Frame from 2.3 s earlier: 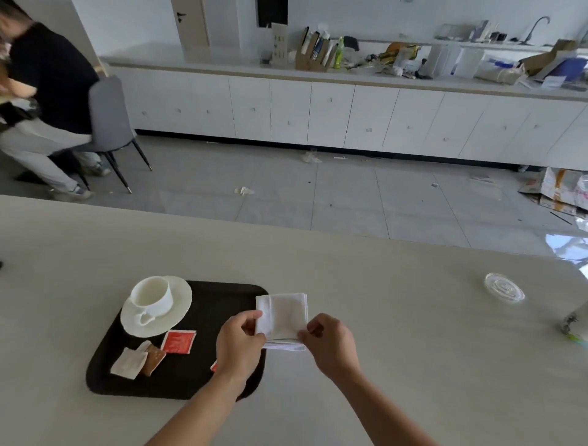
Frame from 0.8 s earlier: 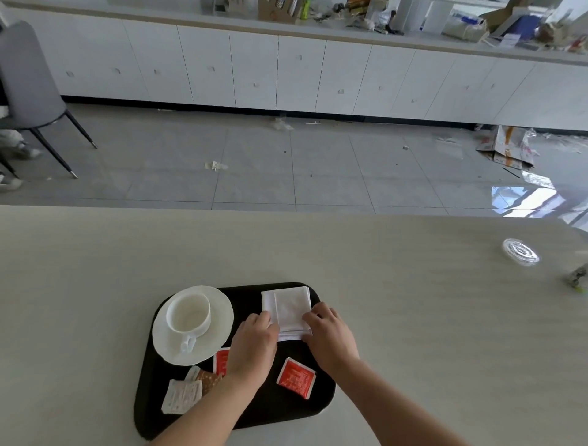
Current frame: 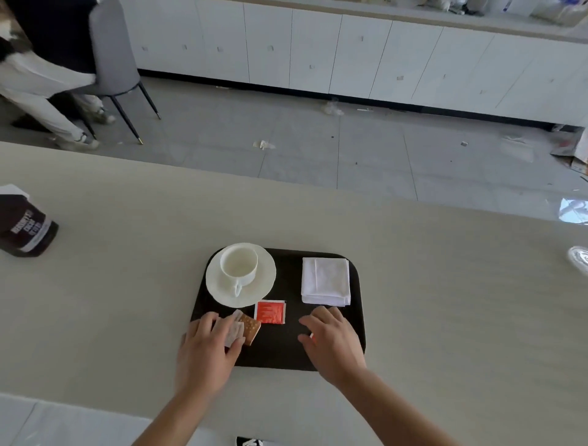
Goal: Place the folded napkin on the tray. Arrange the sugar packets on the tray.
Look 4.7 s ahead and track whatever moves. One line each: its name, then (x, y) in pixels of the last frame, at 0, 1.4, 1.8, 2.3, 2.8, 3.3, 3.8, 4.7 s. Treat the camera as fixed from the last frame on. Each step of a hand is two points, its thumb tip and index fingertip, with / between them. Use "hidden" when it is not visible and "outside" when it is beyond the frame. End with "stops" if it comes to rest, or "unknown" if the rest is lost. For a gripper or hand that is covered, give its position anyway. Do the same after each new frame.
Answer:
brown and white sugar packet: (233, 330) (263, 335) (265, 332) (256, 332) (260, 331) (262, 333) hidden hidden
brown and white sugar packet: (249, 328) (275, 338) (271, 348) (272, 341) (278, 342) (286, 330) (263, 335) (287, 345)
left hand: (238, 343)/(235, 319) (265, 361)/(264, 333) (260, 349)/(262, 338) (242, 323)/(242, 309) (256, 352)/(254, 326) (254, 358)/(259, 332) (245, 334)/(244, 310) (271, 343)/(266, 321)
right hand: (300, 333)/(300, 320) (277, 342)/(282, 336) (281, 337)/(273, 336) (272, 349)/(269, 327) (280, 345)/(279, 320) (290, 324)/(293, 310) (275, 328)/(272, 304) (290, 335)/(290, 322)

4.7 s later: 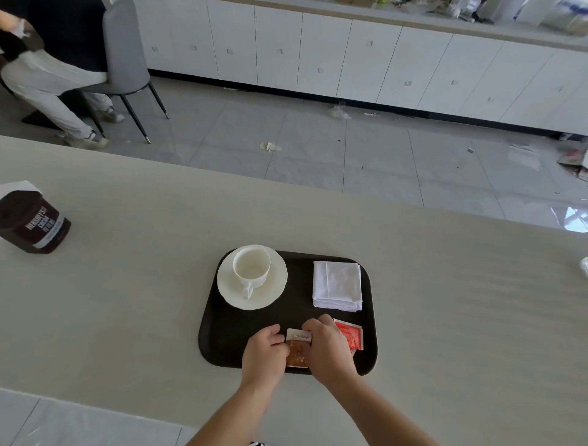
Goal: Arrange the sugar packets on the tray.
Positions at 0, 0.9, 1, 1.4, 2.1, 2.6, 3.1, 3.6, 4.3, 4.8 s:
brown and white sugar packet: (298, 349) (300, 349) (301, 348) (293, 336) hidden hidden hidden hidden hidden (300, 348)
red sugar packet: (350, 335) (334, 333) (346, 334) (352, 322) (377, 338) (365, 339) (369, 340) (372, 341) (351, 349) (336, 348)
red sugar packet: (345, 354) (345, 354) (345, 354) (355, 350) (348, 345) (338, 347) (340, 344) (344, 340) (330, 348) hidden
left hand: (282, 346)/(277, 324) (298, 359)/(300, 336) (295, 353)/(299, 336) (340, 345)/(340, 338) (335, 323)/(334, 312) (318, 340)/(323, 321) (347, 351)/(318, 332) (346, 347)/(333, 333) (321, 338)/(322, 333) (288, 342)/(286, 324)
right hand: (301, 339)/(301, 326) (327, 336)/(326, 322) (346, 337)/(345, 321) (358, 329)/(359, 338) (382, 336)/(380, 322) (372, 337)/(369, 315) (378, 335)/(370, 324) (374, 342)/(372, 315) (352, 342)/(354, 337) (338, 335)/(337, 323)

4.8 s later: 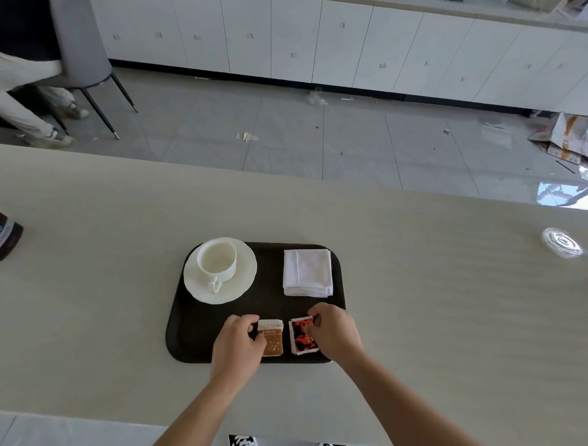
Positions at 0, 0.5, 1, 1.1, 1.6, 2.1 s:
left hand: (259, 333)/(257, 315) (270, 337)/(261, 315) (269, 337)/(264, 315) (269, 337)/(265, 315) (273, 334)/(273, 313) (271, 333)/(269, 311)
right hand: (309, 322)/(309, 310) (300, 325)/(303, 316) stops

